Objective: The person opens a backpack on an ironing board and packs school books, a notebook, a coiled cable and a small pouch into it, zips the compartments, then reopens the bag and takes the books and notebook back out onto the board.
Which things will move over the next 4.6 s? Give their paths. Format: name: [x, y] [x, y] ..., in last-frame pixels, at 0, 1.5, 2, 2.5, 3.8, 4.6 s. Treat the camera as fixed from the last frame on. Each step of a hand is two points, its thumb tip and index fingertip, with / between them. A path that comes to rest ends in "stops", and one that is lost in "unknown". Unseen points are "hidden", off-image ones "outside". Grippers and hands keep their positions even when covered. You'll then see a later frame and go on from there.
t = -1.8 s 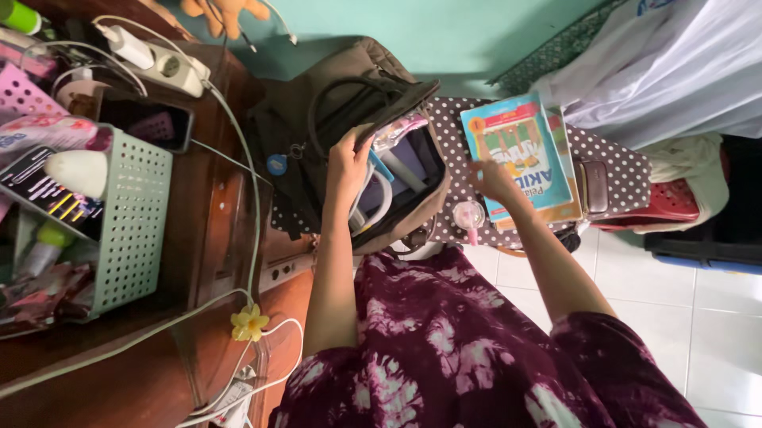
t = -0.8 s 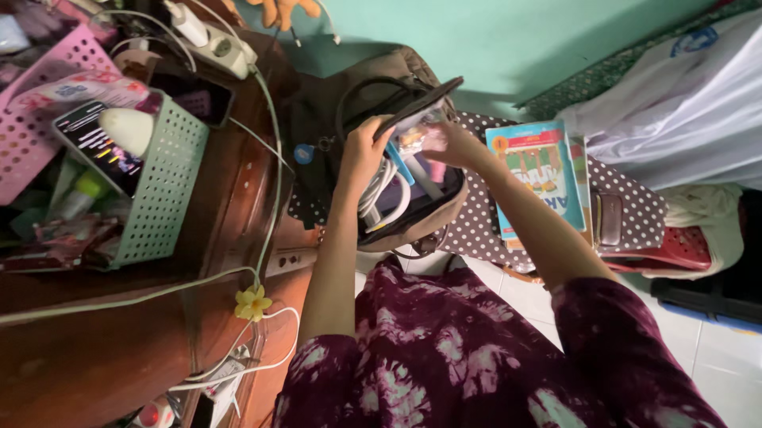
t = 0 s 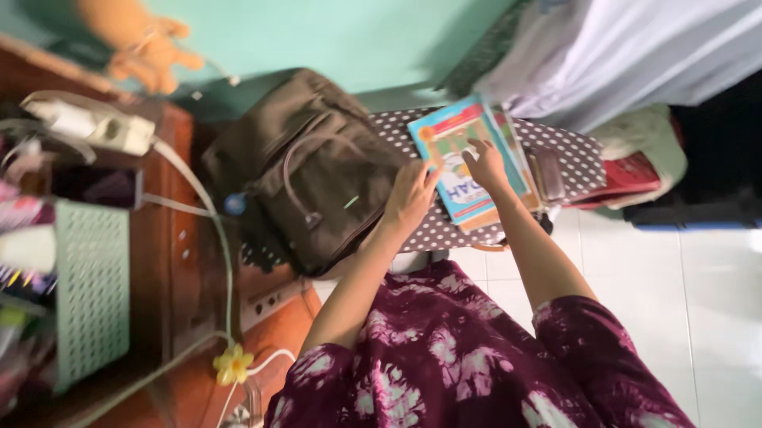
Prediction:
brown backpack: [307, 170] [305, 184] [311, 186] [308, 186] [312, 172] [312, 172]
blue Akidah school book: [468, 160] [433, 188] [322, 185] [314, 180] hidden hidden
orange Fiqih school book: [512, 166] [512, 166] [512, 166] [512, 166] [500, 161] [472, 109]
left hand: [433, 184]/[442, 166] [281, 160]/[271, 151] [277, 150]/[271, 145] [296, 161]/[286, 158] [469, 220]/[463, 193] [381, 196]/[381, 169]
right hand: [463, 153]/[469, 140] [490, 180]/[477, 179] [368, 169]/[364, 174] [330, 163]/[334, 148] [532, 191]/[542, 179] [527, 120]/[523, 102]

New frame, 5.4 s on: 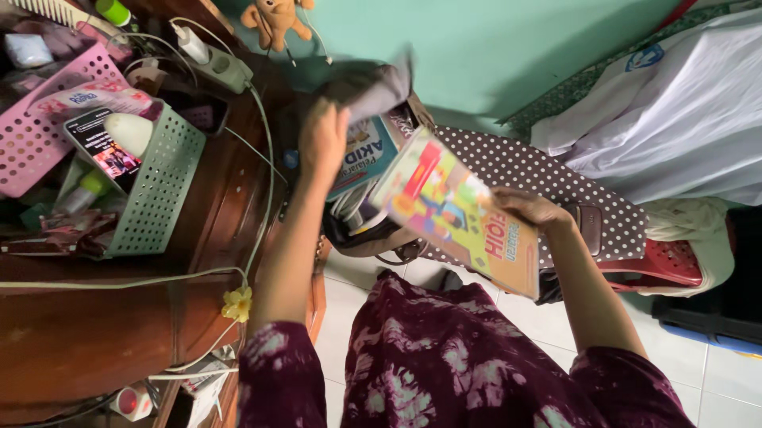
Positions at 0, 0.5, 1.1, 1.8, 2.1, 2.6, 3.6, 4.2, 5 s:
brown backpack: [357, 160] [366, 159] [367, 147] [517, 192] [376, 157] [376, 157] [376, 157] [380, 163] [391, 161]
orange Fiqih school book: [458, 212] [394, 160] hidden hidden hidden hidden hidden [395, 152] hidden
small dark brown zip pouch: [586, 227] [586, 227] [586, 227] [600, 233] [592, 232] [541, 180] [479, 152] [434, 177] hidden
left hand: [346, 108]/[335, 102] [358, 110]/[352, 106] [383, 189]/[384, 180] [534, 263]/[535, 245] [551, 253]/[544, 234] [537, 196]/[527, 193] [431, 227]/[429, 189] [383, 103]/[373, 112] [414, 195]/[406, 193]
right hand: [498, 201]/[489, 197] [443, 154]/[438, 149] [409, 131]/[410, 124] [612, 240]/[634, 238] [584, 242]/[630, 239] [550, 193]/[543, 188] [487, 154]/[480, 143] [437, 190]/[424, 176] [467, 182]/[479, 162]

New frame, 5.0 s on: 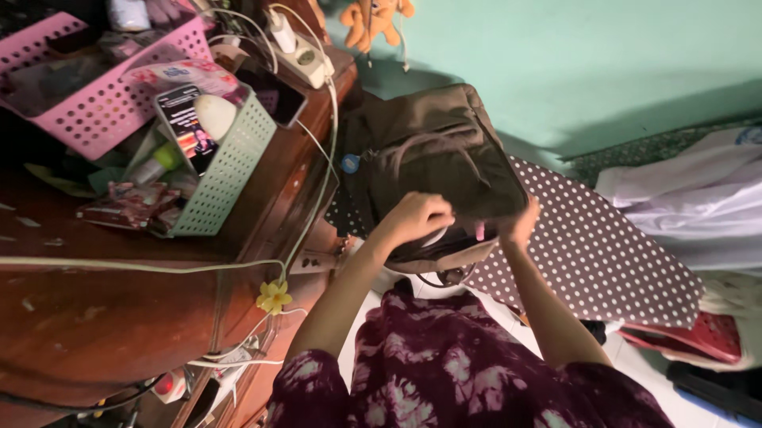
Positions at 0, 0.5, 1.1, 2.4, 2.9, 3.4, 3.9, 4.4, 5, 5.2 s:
brown backpack: [429, 176] [427, 176] [465, 175] [448, 164] [454, 166] [447, 166] [452, 167] [466, 175] stops
left hand: [452, 217]/[443, 213] [387, 219]/[382, 220] [460, 250]/[452, 259] [369, 170]/[365, 157] [369, 171]/[359, 159] [363, 168]/[354, 152] [363, 166]/[355, 152] [457, 232]/[459, 230] [479, 268]/[484, 266] [477, 270]/[481, 267]
right hand: [500, 212]/[516, 196] [500, 223]/[503, 220] [571, 193]/[569, 181] [380, 175]/[371, 157] [376, 174]/[374, 166] [378, 190]/[372, 180] [467, 262]/[459, 256] [492, 273]/[498, 270] [524, 251]/[525, 250] [556, 204]/[558, 200]

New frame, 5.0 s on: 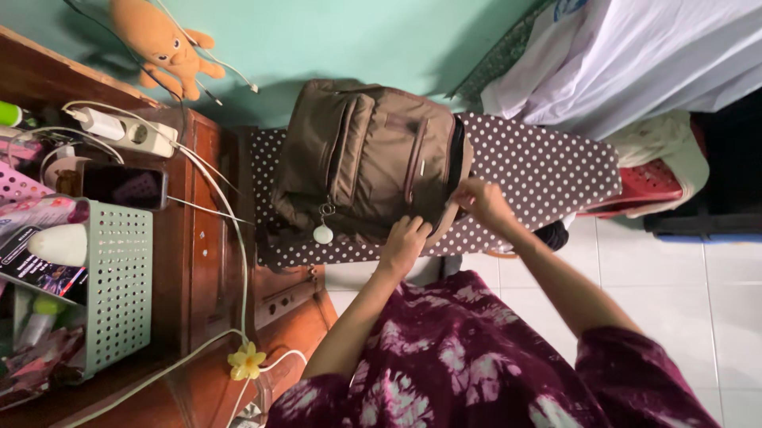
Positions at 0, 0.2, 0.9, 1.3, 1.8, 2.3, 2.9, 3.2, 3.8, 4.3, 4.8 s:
brown backpack: [371, 164] [370, 164] [370, 158] [368, 163] [358, 177] [357, 183] [340, 167] [340, 167] [323, 166] [327, 166] [331, 166]
left hand: [424, 236]/[427, 232] [421, 240]/[423, 236] [465, 151]/[458, 139] [463, 143]/[453, 149] [460, 156]/[456, 155] [466, 157]/[461, 150] [350, 202]/[354, 204] [309, 196]/[312, 201] [323, 203]/[308, 188] [330, 197]/[316, 192] [324, 198]/[312, 195]
right hand: [456, 198]/[456, 196] [463, 140]/[462, 135] [473, 124]/[477, 119] [467, 134]/[466, 127] [394, 102]/[391, 98] [343, 94]/[338, 92] [350, 123]/[339, 112] [320, 202]/[305, 196] [325, 179]/[326, 177] [318, 170]/[325, 167] [357, 90]/[366, 92]

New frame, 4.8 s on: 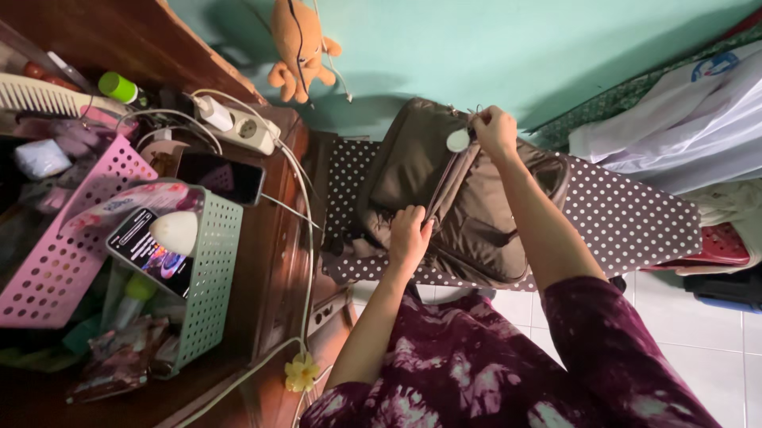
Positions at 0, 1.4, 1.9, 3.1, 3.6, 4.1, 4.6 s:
brown backpack: [458, 193] [507, 201] [501, 198] [524, 160] [588, 184] [563, 179] [541, 177]
left hand: [433, 221]/[423, 217] [522, 235]/[519, 225] [510, 205]/[514, 201] [444, 213]/[427, 188] [459, 157]/[455, 147] [463, 157]/[464, 150] [462, 135]/[462, 135]
right hand: [474, 116]/[481, 119] [562, 239]/[577, 234] [578, 221]/[569, 221] [581, 122]/[577, 127] [629, 60]/[621, 60] [668, 155]/[688, 105] [621, 115]/[600, 115]

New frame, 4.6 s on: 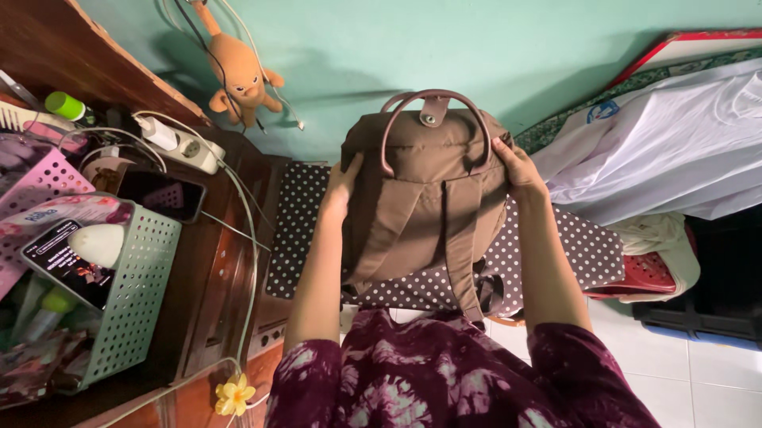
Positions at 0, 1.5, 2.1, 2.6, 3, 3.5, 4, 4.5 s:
brown backpack: [425, 196] [416, 240] [411, 235] [400, 239] [404, 240] [402, 237] [396, 236] [389, 238]
left hand: [358, 157]/[364, 158] [461, 322]/[466, 298] [379, 207]/[382, 187] [377, 204]/[389, 182] [388, 209]/[387, 176] [355, 222]/[345, 222] [330, 213]/[322, 212] [312, 213]/[304, 213]
right hand: [496, 142]/[485, 142] [516, 237]/[512, 231] [394, 176]/[401, 170] [387, 212]/[388, 208] [376, 298]/[370, 290] [382, 246]/[378, 228] [377, 245]/[384, 241] [345, 227]/[354, 224]

